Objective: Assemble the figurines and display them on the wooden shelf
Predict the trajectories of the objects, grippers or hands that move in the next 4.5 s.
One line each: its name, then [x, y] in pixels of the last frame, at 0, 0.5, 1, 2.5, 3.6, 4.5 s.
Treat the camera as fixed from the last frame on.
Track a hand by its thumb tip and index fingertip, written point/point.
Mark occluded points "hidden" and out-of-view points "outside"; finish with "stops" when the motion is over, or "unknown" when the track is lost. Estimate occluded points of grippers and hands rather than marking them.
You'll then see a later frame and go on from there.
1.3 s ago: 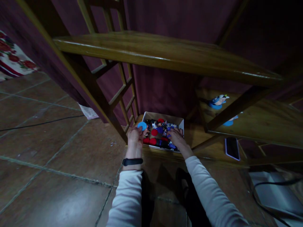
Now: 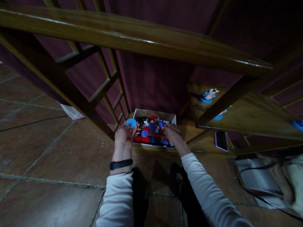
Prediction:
light blue round base: [131, 123] [132, 123] [128, 123] [129, 122] [130, 122] [154, 126]
small pale blue-and-white figurine: hidden hidden hidden [167, 126] [173, 129] [163, 126]
left hand: [131, 125]/[130, 121] [132, 125]/[131, 121] [129, 125]/[127, 121] [129, 125]/[128, 120] [131, 125]/[130, 120] [155, 126]/[154, 123]
right hand: [165, 133]/[163, 132] [155, 143]/[153, 140] [167, 131]/[164, 130] [171, 127]/[166, 125] [170, 135]/[171, 133] [163, 131]/[163, 126]

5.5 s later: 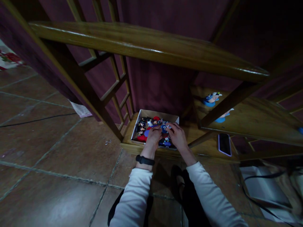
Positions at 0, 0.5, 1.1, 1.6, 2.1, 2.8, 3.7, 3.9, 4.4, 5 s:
light blue round base: [163, 129] [163, 129] [163, 131] [165, 132] [163, 132] [163, 131] [167, 145] [170, 157] [178, 179] [181, 180]
small pale blue-and-white figurine: [167, 126] [167, 129] [167, 128] [168, 127] [166, 128] [164, 126] [168, 139] [170, 151] [179, 171] [183, 171]
left hand: [164, 129]/[163, 128] [164, 131]/[164, 130] [165, 132]/[166, 130] [164, 128]/[163, 130] [162, 127]/[161, 131] [162, 128]/[160, 129] [165, 141]/[163, 138] [166, 154]/[165, 150] [177, 175]/[177, 170] [189, 190]/[181, 175]
right hand: [167, 129]/[165, 124] [167, 131]/[164, 127] [166, 131]/[164, 127] [168, 129]/[167, 125] [167, 131]/[165, 125] [167, 130]/[166, 124] [174, 145]/[172, 140] [180, 159]/[177, 155] [183, 178]/[177, 170] [186, 181]/[181, 172]

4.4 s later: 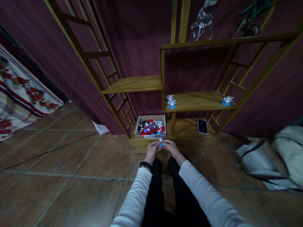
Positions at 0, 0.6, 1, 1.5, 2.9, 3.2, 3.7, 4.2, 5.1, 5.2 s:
left hand: [160, 142]/[161, 141] [165, 146]/[162, 142] [164, 144]/[162, 141] [163, 144]/[160, 141] [163, 144]/[158, 141] [163, 144]/[160, 140] [163, 145]/[161, 139] [163, 144]/[159, 140] stops

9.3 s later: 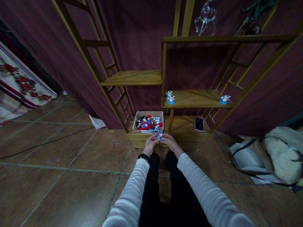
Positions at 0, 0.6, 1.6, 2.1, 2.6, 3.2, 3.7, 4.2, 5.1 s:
light blue round base: [160, 139] [159, 139] [160, 137] [160, 137] [159, 137] [159, 136] [159, 137] [174, 130] [217, 95]
small pale blue-and-white figurine: [160, 135] [160, 136] [162, 136] [163, 136] [159, 133] [159, 132] [161, 134] [176, 127] [219, 91]
right hand: [161, 138]/[161, 136] [162, 138]/[161, 136] [162, 139]/[162, 135] [162, 139]/[162, 134] [162, 136]/[162, 135] [162, 136]/[161, 134] [161, 137]/[161, 133] [176, 128]/[175, 124] [217, 93]/[217, 91]

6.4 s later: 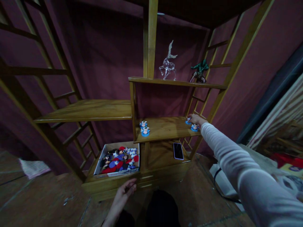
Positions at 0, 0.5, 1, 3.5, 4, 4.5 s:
left hand: [136, 186]/[137, 180] [109, 171]/[108, 168] [104, 162]/[103, 159] [108, 163]/[109, 160] [116, 161]/[120, 159] [120, 169]/[124, 165]
right hand: [188, 122]/[188, 118] [145, 164]/[142, 163] [129, 157]/[127, 156] [133, 151]/[133, 148] [131, 154]/[130, 152] [130, 155]/[129, 152]

